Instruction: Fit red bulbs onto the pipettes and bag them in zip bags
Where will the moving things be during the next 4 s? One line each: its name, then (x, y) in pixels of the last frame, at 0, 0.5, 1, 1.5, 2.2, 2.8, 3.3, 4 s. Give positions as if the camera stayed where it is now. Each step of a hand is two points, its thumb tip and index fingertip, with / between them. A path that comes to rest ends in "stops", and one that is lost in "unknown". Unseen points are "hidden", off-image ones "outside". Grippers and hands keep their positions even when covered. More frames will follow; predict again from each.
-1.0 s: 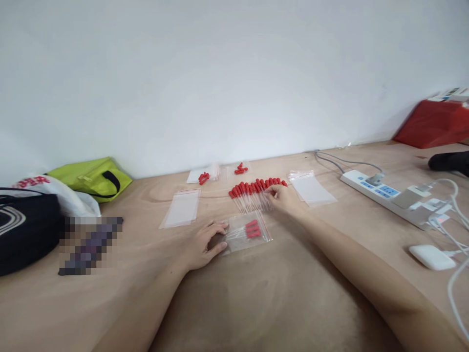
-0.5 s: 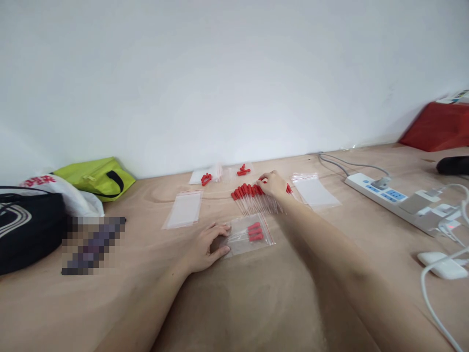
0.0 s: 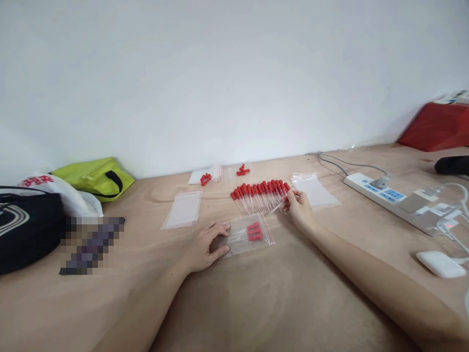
pipette with red bulb: (280, 204) (256, 217) (250, 227) (245, 227) hidden hidden hidden hidden
pipette with red bulb: hidden hidden hidden hidden (267, 190) (282, 204) (273, 211) (275, 211)
right hand: (289, 190)/(292, 194) (264, 212)/(266, 214) (257, 223)/(260, 222) (263, 217)/(265, 221) (264, 184)/(265, 184) (289, 192)/(294, 194) (277, 202)/(285, 204) (283, 200)/(289, 202)

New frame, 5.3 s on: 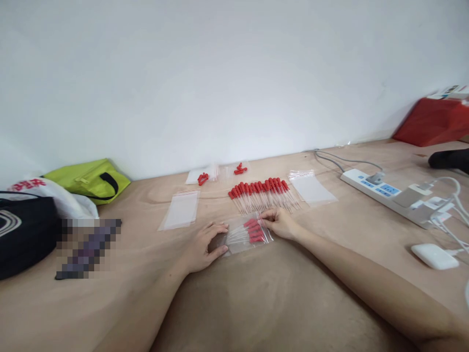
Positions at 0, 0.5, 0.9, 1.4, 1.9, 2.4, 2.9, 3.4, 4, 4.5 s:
clear zip bag: (248, 233) (247, 232) (245, 236) (222, 229) (222, 223) (214, 205) stops
clear zip bag: hidden hidden hidden hidden hidden hidden (183, 206) (248, 225) (246, 229) (246, 230)
left hand: (226, 247)/(230, 233) (226, 248)/(230, 233) (225, 248)/(228, 233) (231, 258)/(233, 241) (230, 241)/(234, 227) (203, 210)/(210, 201) (183, 211)/(184, 214) (246, 238)/(252, 226) (251, 250)/(257, 233) (251, 250)/(256, 228)
right hand: (258, 222)/(258, 224) (258, 214)/(261, 222) (254, 229)/(262, 225) (243, 239)/(247, 231) (250, 234)/(254, 228) (255, 230)/(259, 225) (256, 230)/(258, 226) (265, 215)/(265, 218) (264, 226)/(269, 231) (265, 227)/(267, 232)

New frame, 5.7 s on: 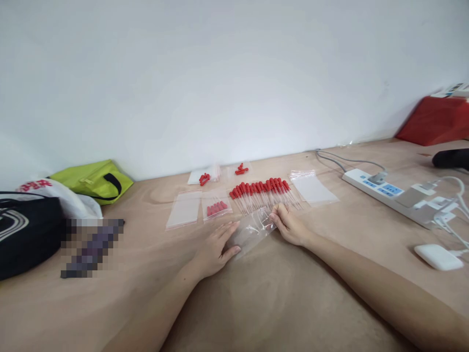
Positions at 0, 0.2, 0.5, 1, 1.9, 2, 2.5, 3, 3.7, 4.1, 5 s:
pipette with red bulb: hidden hidden (277, 187) (281, 186) (273, 211) (272, 216) (265, 231) (258, 234) stops
pipette with red bulb: hidden hidden hidden hidden hidden hidden hidden hidden (278, 185) (286, 199) (262, 230)
left hand: (238, 247)/(239, 224) (238, 247)/(241, 225) (238, 249)/(241, 226) (238, 248)/(241, 226) (238, 246)/(242, 231) (237, 245)/(241, 234) (239, 248)/(243, 235) (238, 246)/(244, 239) (238, 245)/(244, 238) (237, 245)/(243, 238) (237, 246)/(243, 233)
right hand: (272, 215)/(274, 221) (273, 198)/(274, 203) (268, 189)/(274, 192) (279, 183)/(281, 189) (276, 210)/(274, 203) (277, 213)/(274, 207) (273, 230)/(277, 226) (274, 220)/(272, 225) (275, 189)/(277, 194) (279, 205)/(288, 186) (272, 229)/(272, 227)

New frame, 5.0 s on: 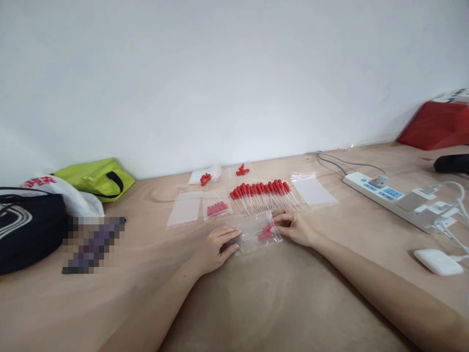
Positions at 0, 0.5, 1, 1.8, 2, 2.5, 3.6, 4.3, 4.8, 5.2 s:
pipette with red bulb: hidden (286, 191) (278, 185) (284, 209) (274, 214) (260, 227) (255, 230) (255, 231) hidden hidden
pipette with red bulb: hidden hidden hidden hidden hidden hidden (285, 190) (289, 205) (269, 217) (255, 226)
right hand: (271, 230)/(271, 228) (281, 189)/(282, 188) (272, 179)/(274, 180) (293, 194)/(294, 201) (286, 201)/(286, 208) (268, 226)/(268, 222) (286, 194)/(283, 188) (283, 205)/(293, 192) (273, 214)/(278, 210) (267, 220)/(266, 221)

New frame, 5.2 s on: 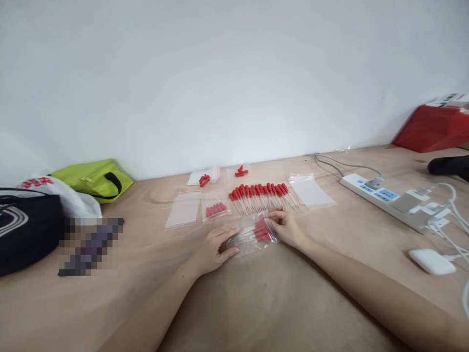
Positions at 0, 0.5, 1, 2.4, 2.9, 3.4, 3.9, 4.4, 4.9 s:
clear zip bag: (254, 234) (256, 233) (256, 233) (256, 234) (256, 235) (256, 234) (257, 233) (256, 229) (241, 239)
pipette with red bulb: hidden (283, 193) (284, 192) (272, 214) (259, 224) (254, 226) (252, 226) hidden hidden
left hand: (237, 250)/(240, 231) (237, 250)/(241, 235) (237, 250)/(241, 235) (237, 250)/(243, 229) (238, 250)/(243, 230) (238, 250)/(243, 230) (237, 250)/(243, 231) (234, 240)/(234, 221) (234, 235)/(245, 223)
right hand: (266, 221)/(265, 222) (281, 196)/(280, 192) (286, 194)/(283, 188) (273, 209)/(280, 210) (265, 220)/(270, 218) (262, 223)/(261, 222) (265, 214)/(268, 219) (266, 215)/(265, 219) (257, 229)/(262, 231)

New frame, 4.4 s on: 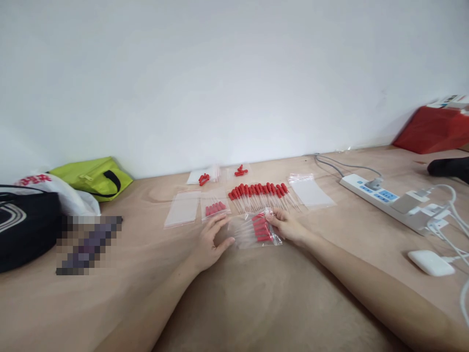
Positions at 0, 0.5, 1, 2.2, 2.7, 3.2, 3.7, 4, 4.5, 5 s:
clear zip bag: (255, 229) (240, 238) (218, 205) stops
clear zip bag: hidden hidden hidden (240, 217) (251, 234) (250, 235) (253, 230) (252, 229) (253, 225) (253, 225)
pipette with red bulb: hidden hidden hidden hidden hidden hidden hidden hidden (261, 190) (273, 188)
left hand: (233, 239)/(233, 220) (232, 234)/(244, 223) (211, 199)/(222, 199) (219, 228)/(232, 222) (246, 255)/(248, 232) (245, 254)/(248, 231) (239, 243)/(244, 229) (238, 245)/(242, 229) (237, 242)/(238, 229) (237, 243)/(238, 229)
right hand: (265, 214)/(265, 219) (256, 228)/(261, 231) (260, 226)/(263, 225) (267, 214)/(267, 221) (264, 232)/(266, 230) (266, 237)/(271, 245) (268, 223)/(276, 231) (270, 220)/(277, 228) (258, 186)/(257, 186) (273, 176)/(272, 175)

